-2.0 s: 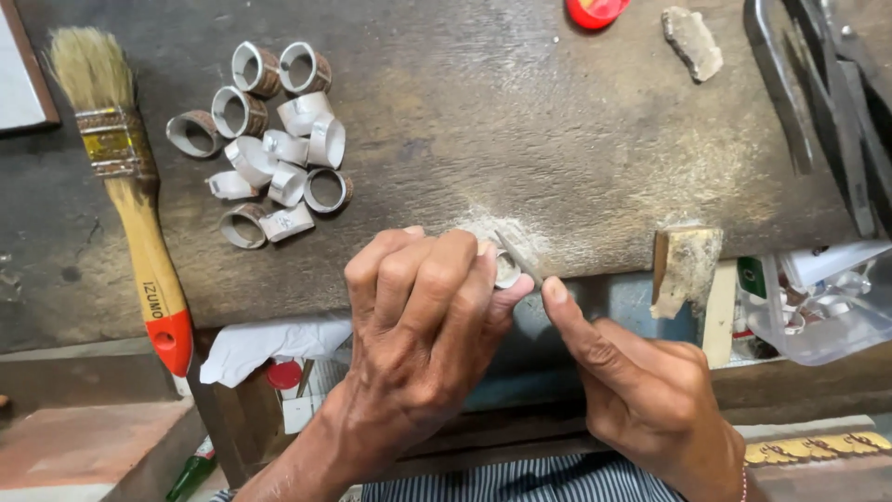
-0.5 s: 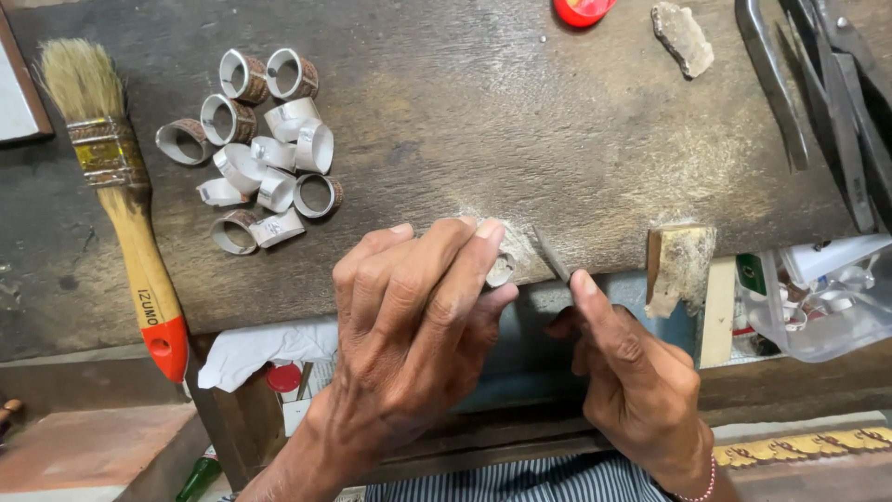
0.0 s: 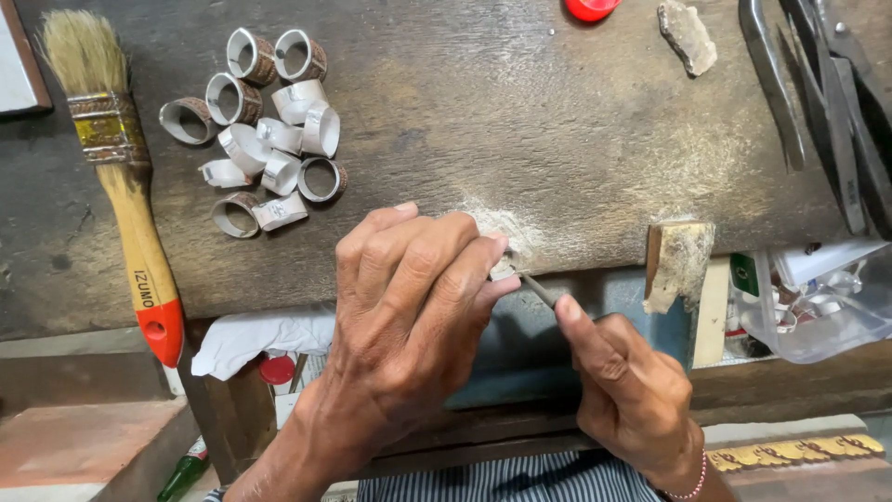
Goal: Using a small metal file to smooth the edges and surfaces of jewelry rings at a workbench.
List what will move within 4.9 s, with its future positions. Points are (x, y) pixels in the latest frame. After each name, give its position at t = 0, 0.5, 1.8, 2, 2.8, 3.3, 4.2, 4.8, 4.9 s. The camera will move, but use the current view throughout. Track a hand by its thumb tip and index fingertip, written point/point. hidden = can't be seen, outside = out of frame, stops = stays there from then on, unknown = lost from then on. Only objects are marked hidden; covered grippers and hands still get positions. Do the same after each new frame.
small metal file: (538, 290) (524, 280) (522, 274) (522, 273) (525, 276) (523, 269) (524, 270) (521, 266) (525, 278)
left hand: (508, 282)/(500, 244) (504, 276)/(499, 245) (504, 274)/(495, 244) (507, 273)/(498, 246) (508, 274)/(495, 244) (508, 274)/(498, 246) (507, 271)/(495, 245) (480, 270)/(496, 250) (476, 273)/(493, 250)
right hand: (584, 341)/(568, 306) (604, 328)/(549, 291) (605, 321)/(549, 291) (605, 326)/(549, 291) (605, 322)/(549, 292) (597, 316)/(546, 287) (603, 314)/(548, 286) (594, 309)/(543, 277) (601, 327)/(550, 296)

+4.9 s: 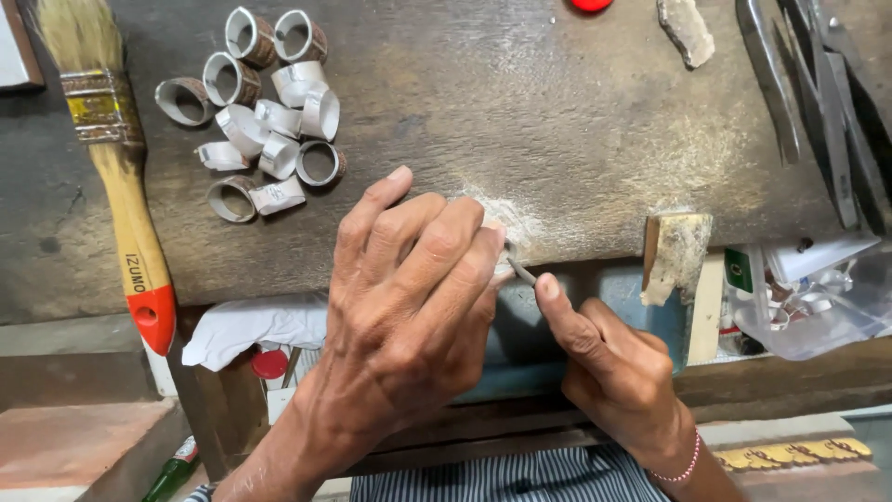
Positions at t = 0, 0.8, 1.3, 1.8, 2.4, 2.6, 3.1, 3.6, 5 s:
small metal file: (523, 272) (521, 272) (540, 255) (531, 272) (520, 263) (523, 268) (523, 274) (527, 276) (523, 261)
left hand: (477, 258)/(494, 236) (486, 256)/(493, 237) (490, 259)/(493, 241) (491, 260)/(494, 239) (485, 253)/(492, 242) (480, 251)/(491, 240) (473, 256)/(492, 242) (500, 252)/(494, 246) (473, 255)/(491, 249)
right hand: (598, 321)/(548, 289) (595, 313)/(547, 288) (580, 309)/(571, 270) (592, 316)/(559, 290) (590, 306)/(545, 275) (598, 311)/(550, 279) (594, 315)/(550, 285) (592, 319)/(556, 288) (593, 298)/(546, 271)

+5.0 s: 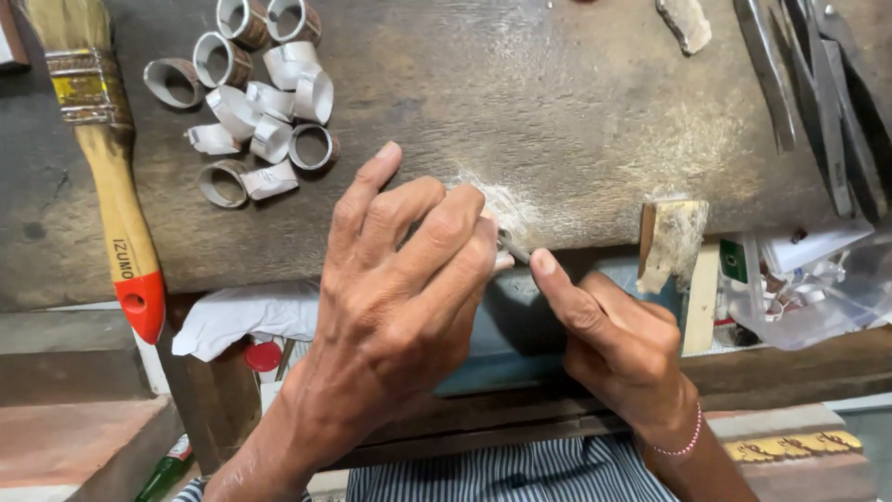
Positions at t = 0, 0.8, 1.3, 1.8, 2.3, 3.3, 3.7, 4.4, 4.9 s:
silver ring: (500, 244) (501, 240) (502, 241) (502, 244) (500, 246) (560, 312) (561, 310) (568, 326) (556, 321)
small metal file: (519, 251) (519, 249) (521, 253) (523, 262) (524, 268) (584, 285) (578, 285) (580, 297) (590, 300)
left hand: (468, 239)/(487, 235) (467, 241)/(488, 230) (470, 237)/(490, 233) (476, 235)/(487, 236) (479, 230)/(484, 238) (577, 315)/(578, 317) (580, 315)/(560, 294) (584, 338)/(600, 318) (569, 333)/(571, 302)
right hand: (589, 288)/(542, 260) (587, 284)/(544, 260) (594, 294)/(552, 263) (582, 304)/(550, 273) (567, 318)/(550, 278) (587, 326)/(570, 311) (585, 325)/(570, 310) (576, 332)/(574, 327) (590, 327)/(583, 313)

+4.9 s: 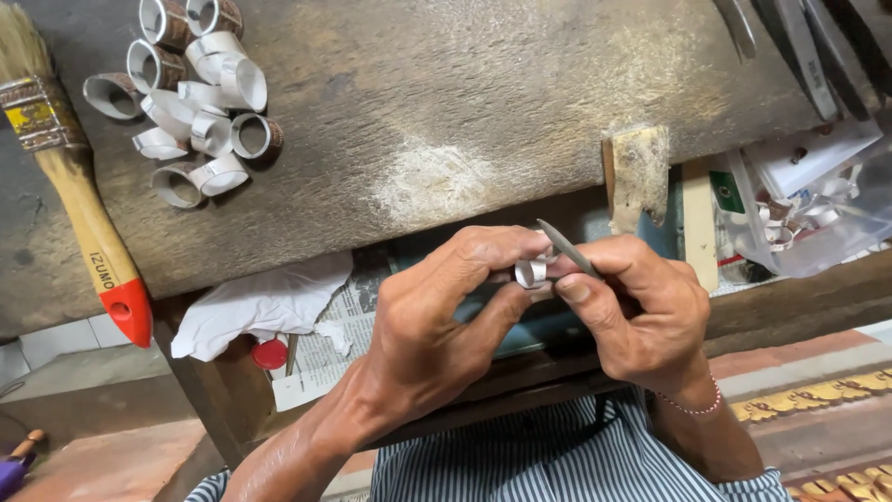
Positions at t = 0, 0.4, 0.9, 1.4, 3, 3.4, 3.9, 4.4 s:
silver ring: (531, 273) (470, 244) (392, 199) (390, 198) (343, 181) (357, 170) (536, 125) (668, 98)
small metal file: (569, 250) (534, 226) (494, 241) (494, 242) (656, 207) (631, 204) (630, 203) (674, 175)
left hand: (538, 280)/(533, 248) (507, 289)/(485, 208) (430, 218)/(363, 140) (427, 214)/(381, 174) (372, 220)/(344, 140) (390, 211)/(344, 121) (555, 161)/(554, 86) (660, 125)/(707, 46)
right hand: (572, 276)/(564, 264) (548, 257)/(542, 232) (519, 260)/(505, 231) (513, 259)/(505, 230) (647, 227)/(669, 194) (639, 232)/(649, 191) (658, 243)/(663, 200) (701, 210)/(703, 178)

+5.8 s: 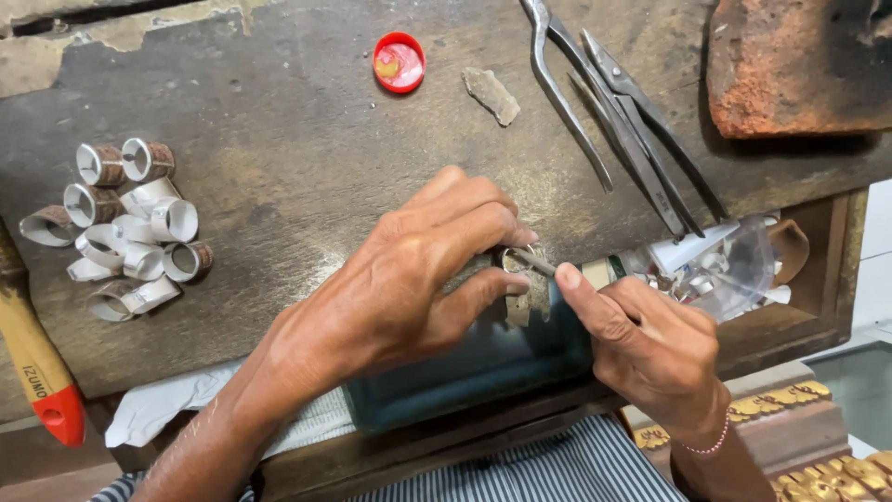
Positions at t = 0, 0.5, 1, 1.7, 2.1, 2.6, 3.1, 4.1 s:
small metal file: (537, 264) (537, 264) (539, 265) (549, 279) (541, 267) (547, 276) (552, 283) (539, 265)
right hand: (605, 296)/(572, 277) (591, 303)/(566, 277) (588, 308)/(568, 279) (612, 317)/(575, 295) (609, 310)/(575, 286) (615, 307)/(577, 288) (627, 307)/(583, 291) (636, 292)/(578, 277)

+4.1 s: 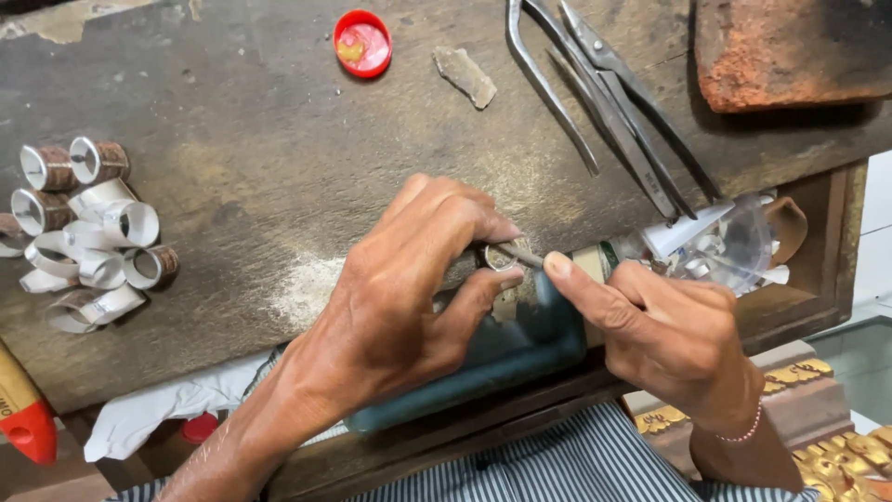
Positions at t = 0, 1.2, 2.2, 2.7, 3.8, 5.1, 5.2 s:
small metal file: (523, 257) (532, 271) (571, 225) (572, 227) (540, 268) (546, 273) (528, 262)
left hand: (517, 262)/(502, 245) (515, 261)/(500, 244) (519, 273)/(511, 248) (503, 267)/(526, 236) (518, 260)/(513, 238) (520, 262)/(516, 247) (520, 261)/(516, 245)
right hand: (624, 281)/(562, 268) (628, 285)/(567, 270) (606, 257)/(601, 240) (604, 254)/(600, 241) (594, 310)/(572, 290) (625, 295)/(575, 283) (614, 288)/(566, 274)

